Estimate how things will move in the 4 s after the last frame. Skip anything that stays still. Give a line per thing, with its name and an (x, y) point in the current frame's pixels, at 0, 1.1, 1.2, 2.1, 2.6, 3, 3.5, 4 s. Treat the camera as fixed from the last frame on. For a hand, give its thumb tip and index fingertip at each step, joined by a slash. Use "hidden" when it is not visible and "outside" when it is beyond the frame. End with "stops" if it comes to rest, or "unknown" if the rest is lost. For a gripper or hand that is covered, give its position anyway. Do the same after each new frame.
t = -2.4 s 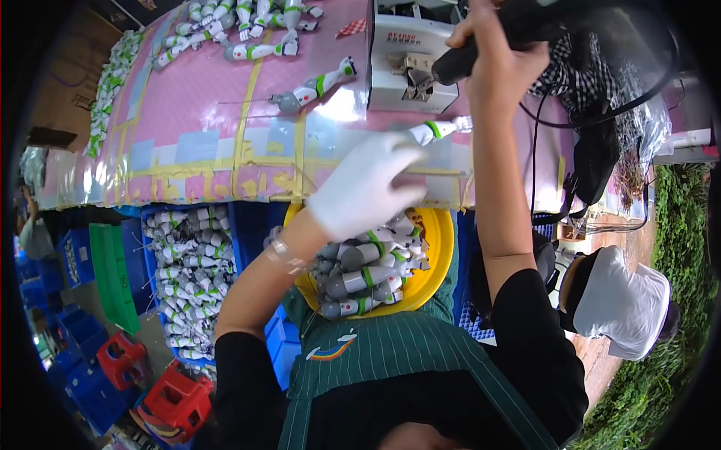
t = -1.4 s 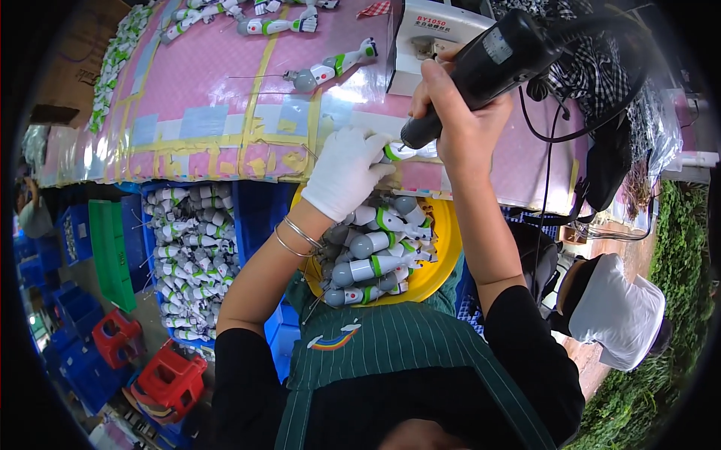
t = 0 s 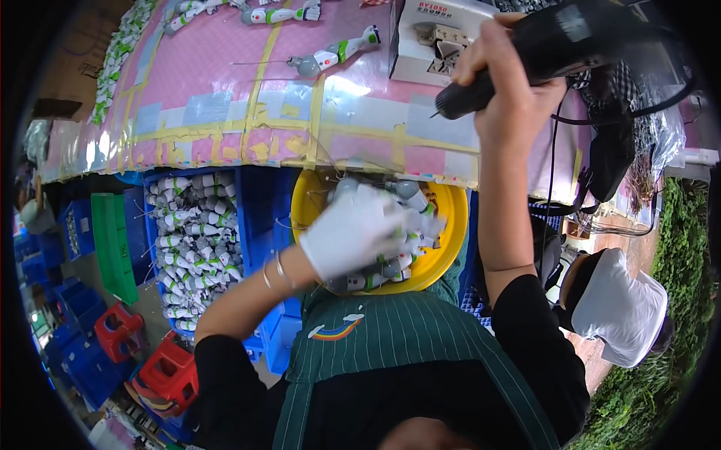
black electric screwdriver: (530, 54) (523, 50) (522, 55) (487, 87) (486, 81) (606, 181) (638, 338) (623, 99)
white and green toy limb: (336, 54) (396, 137) (397, 142) (400, 136) (400, 134) (394, 202) hidden hidden
white and green toy limb: (276, 15) (276, 15) (276, 15) (276, 15) (276, 15) (276, 15) (271, 21) (324, 93)
left hand: (397, 240)/(403, 215) (382, 156)/(392, 126) (383, 157)/(392, 127) (391, 154)/(393, 129) (392, 151)/(391, 132) (387, 212)/(382, 191) (257, 28)/(269, 11) (301, 114)/(305, 86)
right hand: (486, 29)/(488, 20) (481, 33)/(486, 25) (478, 37)/(483, 29) (431, 79)/(442, 74) (433, 71)/(442, 72) (567, 256)/(499, 213) (584, 438)/(462, 445) (602, 81)/(594, 38)

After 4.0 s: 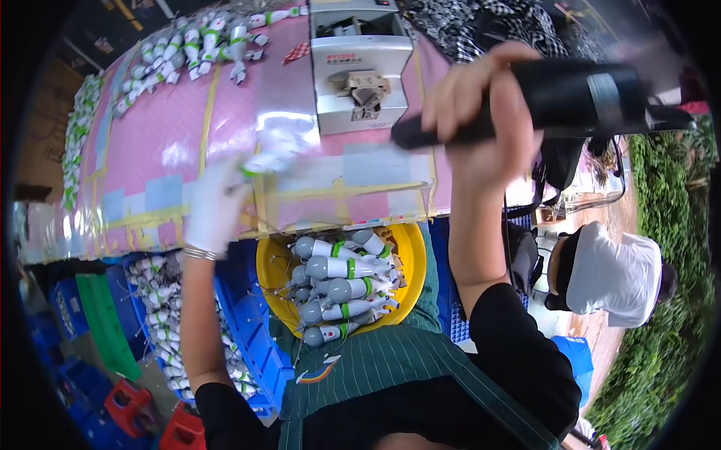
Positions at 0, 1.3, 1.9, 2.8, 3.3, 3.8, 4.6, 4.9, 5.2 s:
black electric screwdriver: (535, 101) (388, 117) (395, 118) (409, 20) (456, 72) (459, 88) (405, 109) (395, 134) (391, 138)
white and green toy limb: (257, 165) (334, 185) (336, 184) (345, 242) stops
white and green toy limb: hidden hidden hidden hidden (241, 107) (237, 100) (334, 191) stops
white and green toy limb: hidden hidden hidden hidden (227, 101) (219, 112) (206, 132) stops
left hand: (245, 185)/(242, 157) (334, 200)/(328, 178) (333, 199)/(328, 176) (237, 53)/(247, 42) (232, 115)/(239, 109) (231, 108)/(240, 90) (333, 205)/(328, 179) stops
right hand: (505, 91)/(490, 42) (332, 135)/(343, 112) (340, 126)/(351, 121) (363, 18)/(379, 13) (411, 58)/(422, 49) (416, 72)/(423, 61) (346, 121)/(359, 98) (333, 152)/(345, 128) (331, 151)/(346, 131)

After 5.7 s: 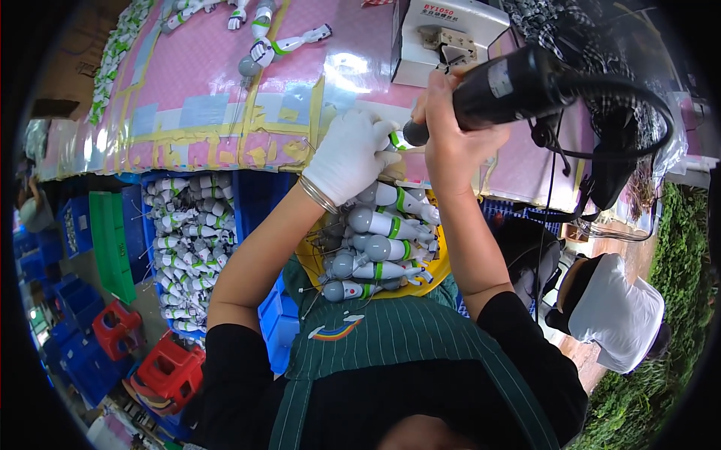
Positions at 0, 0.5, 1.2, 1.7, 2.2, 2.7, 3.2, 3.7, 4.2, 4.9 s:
black electric screwdriver: (488, 96) (543, 18) (525, 66) (498, 80) (480, 98) (480, 98) (551, 15) (543, 32) (531, 14) (492, 76)
white and green toy limb: (397, 141) (391, 282) (386, 296) (386, 296) (386, 296) (386, 296) hidden hidden hidden hidden
white and green toy limb: (278, 47) (278, 47) (357, 129) (397, 148) (398, 147) (397, 145) (379, 280) stops
white and green toy limb: (263, 18) (263, 18) (263, 18) (263, 18) (263, 18) (263, 18) (263, 18) (246, 25) (379, 117) (392, 145)
left hand: (390, 158)/(390, 130) (384, 290)/(398, 255) (346, 137)/(348, 114) (393, 165)/(390, 136) (395, 164)/(394, 138) (397, 162)/(393, 134) (374, 282)/(388, 235) (251, 13)/(266, 2) (368, 125)/(380, 109) (391, 162)/(390, 134)
right hand: (431, 77)/(446, 71) outside (478, 49)/(489, 37) (440, 76)/(456, 58) (418, 97)/(436, 79) (430, 84)/(442, 83) outside (503, 2)/(516, 2) outside (429, 71)/(446, 55)

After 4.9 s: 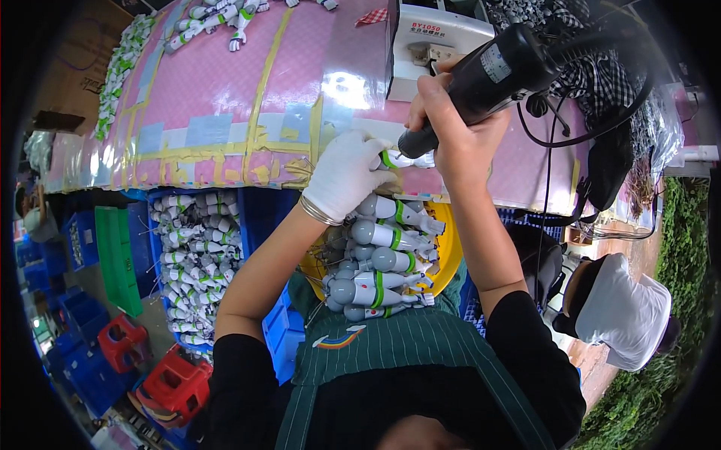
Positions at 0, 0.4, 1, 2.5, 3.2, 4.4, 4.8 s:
black electric screwdriver: (479, 87) (464, 105) (465, 111) (547, 80) (478, 89) (539, 73) (512, 16)
white and green toy limb: (389, 159) (389, 158) (391, 158) (343, 246) (343, 246) (343, 246) hidden
white and green toy limb: (244, 18) (244, 18) (244, 18) (317, 95) (397, 152) (398, 195) (373, 244)
left hand: (389, 175)/(387, 147) (388, 174)/(386, 149) (392, 172)/(387, 149) (305, 101)/(314, 82) (392, 167)/(392, 143) (390, 210)/(387, 190) (322, 59)/(324, 37)
right hand: (419, 86)/(434, 69) (405, 110)/(422, 90) (414, 99)/(427, 99) (514, 53)/(520, 42) (427, 85)/(443, 71) (490, 45)/(503, 36) outside

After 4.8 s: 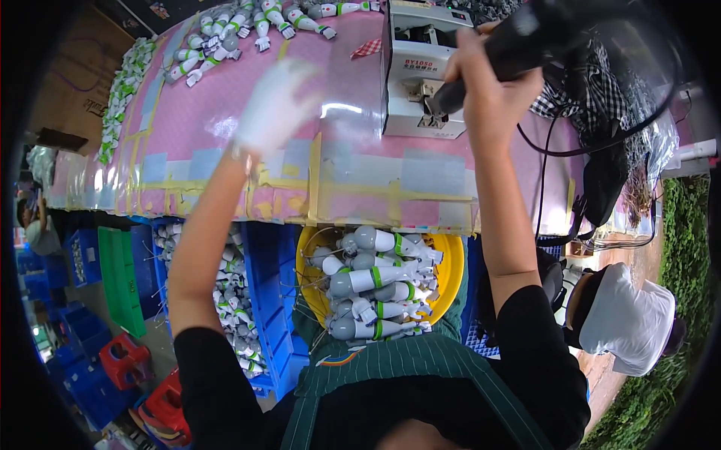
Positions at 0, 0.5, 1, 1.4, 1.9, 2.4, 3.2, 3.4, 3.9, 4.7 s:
black electric screwdriver: (501, 54) (531, 89) (529, 116) (491, 125) (461, 137) (456, 145) (513, 55) (498, 39) (529, 95) (480, 127)
white and green toy limb: (306, 22) (312, 46) (354, 179) (388, 186) (388, 188) (388, 187) (390, 265) (383, 251) stops
white and green toy limb: (340, 9) (340, 9) (340, 9) (340, 9) (340, 9) (340, 9) (340, 9) (340, 9) (343, 36) (398, 190)
left hand: (322, 98)/(323, 75) (297, 43)/(297, 41) (335, 167)/(342, 151) (383, 203)/(384, 173) (385, 200)/(384, 176) (385, 201)/(384, 177) (389, 281)/(401, 248) (351, 78)/(353, 56) (330, 41)/(325, 35) (388, 205)/(393, 179)
right hand: (465, 33)/(481, 32) (491, 72)/(499, 65) (491, 93)/(499, 81) (440, 116)/(454, 95) (408, 140)/(421, 122) (401, 142)/(416, 133) (477, 26)/(493, 25) (453, 34)/(470, 32) (486, 78)/(498, 70) (428, 121)/(443, 103)

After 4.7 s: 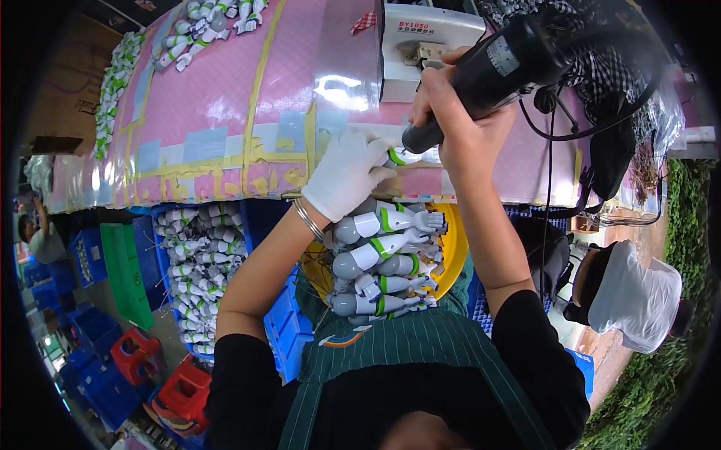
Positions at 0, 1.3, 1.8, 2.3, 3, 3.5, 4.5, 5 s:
black electric screwdriver: (482, 81) (464, 92) (498, 101) (496, 113) stops
yellow plastic basin: (383, 254) (383, 254) (383, 254) (383, 254) (385, 244) (377, 254) (315, 304) (270, 358)
white and green toy limb: (397, 156) (390, 155) (390, 213) (379, 211) (379, 211) hidden hidden hidden
left hand: (387, 173)/(391, 146) (381, 170)/(383, 149) (381, 222)/(395, 196) (247, 208)/(251, 198) (306, 246)/(312, 236) (305, 256)/(312, 244) (321, 323)/(325, 316) (318, 371)/(312, 362)
right hand: (424, 78)/(440, 59) (409, 91)/(425, 87) (490, 86)/(500, 86) (530, 23)/(555, 32) (516, 44)/(546, 34) (500, 117)/(515, 92) (284, 282)/(262, 258) (245, 257)/(233, 248)

